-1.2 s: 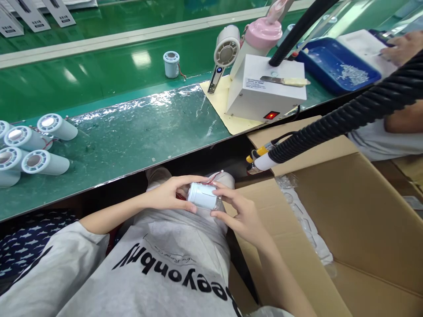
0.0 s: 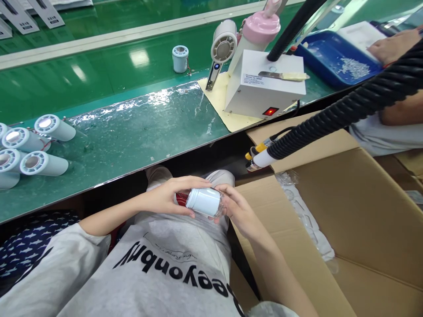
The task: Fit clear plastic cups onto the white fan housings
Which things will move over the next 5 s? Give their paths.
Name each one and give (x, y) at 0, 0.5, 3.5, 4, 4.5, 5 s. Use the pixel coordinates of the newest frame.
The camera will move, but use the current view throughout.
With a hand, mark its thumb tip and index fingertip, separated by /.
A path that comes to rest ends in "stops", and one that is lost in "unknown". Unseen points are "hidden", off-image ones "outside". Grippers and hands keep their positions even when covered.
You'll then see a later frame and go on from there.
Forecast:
white fan housing: (204, 202) (203, 204) (148, 54) stops
white fan housing: (55, 128) (55, 128) (123, 144) (178, 175) (179, 176) (193, 198)
left hand: (197, 221)/(215, 187) (195, 224)/(215, 191) (126, 142)/(122, 140) (187, 158)/(185, 165) (185, 161)/(186, 168) (208, 184)/(204, 191)
right hand: (220, 194)/(212, 194) (220, 187)/(206, 204) unknown

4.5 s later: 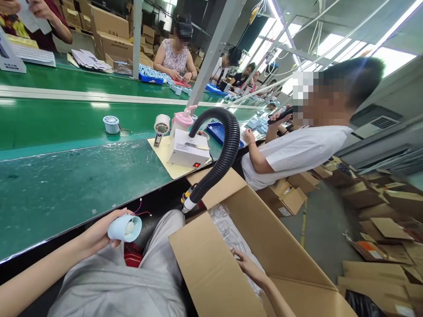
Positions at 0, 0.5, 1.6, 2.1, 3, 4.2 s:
white fan housing: (125, 228) (137, 251) (144, 246) (145, 250) (145, 252) (148, 258)
clear plastic cup: hidden (164, 241) (162, 253) (164, 254) (163, 255) (162, 259)
left hand: (133, 210)/(134, 217) (153, 232)/(151, 240) (144, 268)/(156, 229) (142, 277)/(158, 233) (140, 279)/(161, 232) (136, 286)/(157, 239)
right hand: (229, 254)/(235, 261) (162, 248)/(153, 234) (156, 263)/(154, 244) (155, 265)/(156, 241) (154, 270)/(156, 248) (163, 236)/(149, 256)

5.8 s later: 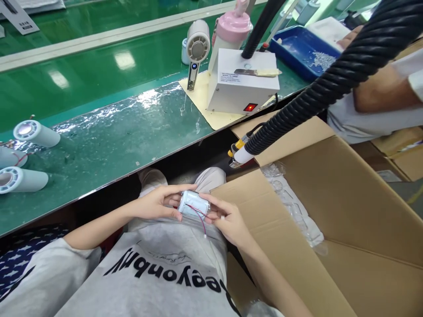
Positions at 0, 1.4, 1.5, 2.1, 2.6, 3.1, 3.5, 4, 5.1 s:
white fan housing: (194, 205) (128, 65) stops
white fan housing: (22, 180) (22, 180) (22, 180) (22, 185) (160, 204) (176, 198) (177, 193) (179, 200) (182, 206)
clear plastic cup: hidden hidden hidden hidden (187, 183) (193, 199) (194, 196) (198, 200) (199, 207)

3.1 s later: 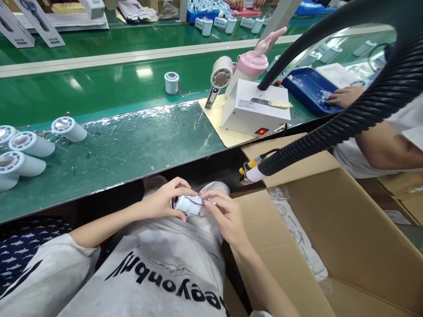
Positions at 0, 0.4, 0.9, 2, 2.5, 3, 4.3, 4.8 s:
white fan housing: (189, 205) (190, 201) (192, 207) (194, 213) (194, 213) (195, 210) (147, 86) (147, 86)
clear plastic cup: (204, 209) (205, 206) (209, 210) (209, 217) (209, 217) (210, 215) hidden hidden
left hand: (193, 222)/(198, 196) (191, 212)/(196, 187) (189, 226)/(205, 193) (186, 233)/(205, 199) (188, 230)/(203, 200) (189, 227)/(202, 192) (136, 92)/(128, 81) (76, 132)/(58, 134)
right hand: (203, 200)/(203, 214) (197, 215)/(195, 200) (202, 218)/(200, 200) (207, 197)/(200, 208) (206, 194)/(191, 220) (199, 228)/(202, 200) unknown

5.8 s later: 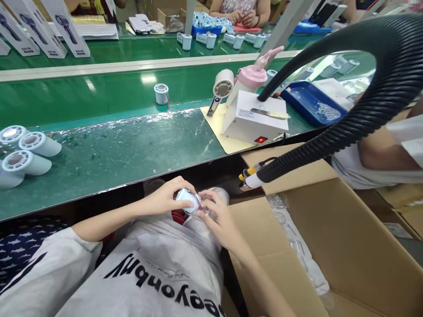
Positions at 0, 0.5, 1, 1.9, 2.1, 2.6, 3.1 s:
white fan housing: (188, 201) (193, 208) (195, 207) (196, 214) (196, 216) (197, 218) (196, 213)
clear plastic cup: (204, 207) (207, 213) (210, 215) (210, 218) (210, 219) (213, 222) (211, 217)
left hand: (196, 206)/(197, 197) (195, 227)/(207, 200) (195, 222)/(203, 195) (191, 234)/(209, 201) (190, 235)/(209, 202) (188, 235)/(209, 204) (195, 227)/(204, 199)
right hand: (196, 210)/(197, 214) (207, 203)/(212, 218) (201, 222)/(201, 207) (210, 213)/(205, 206) (212, 209)/(205, 208) (209, 199)/(197, 214) (208, 221)/(207, 212)

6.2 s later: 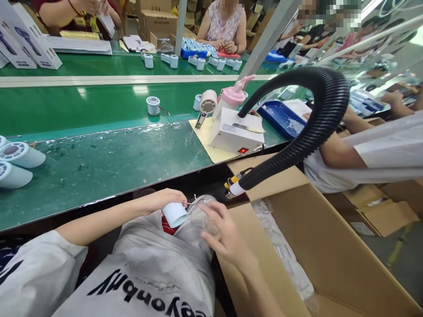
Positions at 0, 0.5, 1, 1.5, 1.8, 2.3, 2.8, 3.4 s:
white fan housing: (174, 213) (182, 213) (185, 212) (185, 219) (186, 220) (188, 223) stops
clear plastic cup: (200, 218) (196, 218) (199, 221) (201, 225) (202, 225) stops
left hand: (187, 201)/(185, 208) (188, 231)/(191, 207) (186, 229)/(191, 202) (182, 242)/(197, 208) (182, 243)/(198, 210) (181, 245)/(198, 211) (179, 249)/(199, 212) (185, 241)/(196, 213)
right hand: (204, 227)/(198, 207) (191, 213)/(193, 224) (189, 230)/(189, 215) (192, 235)/(194, 214) (195, 231)/(195, 214) (201, 219)/(196, 217) (204, 211)/(187, 223) (207, 215)/(185, 230)

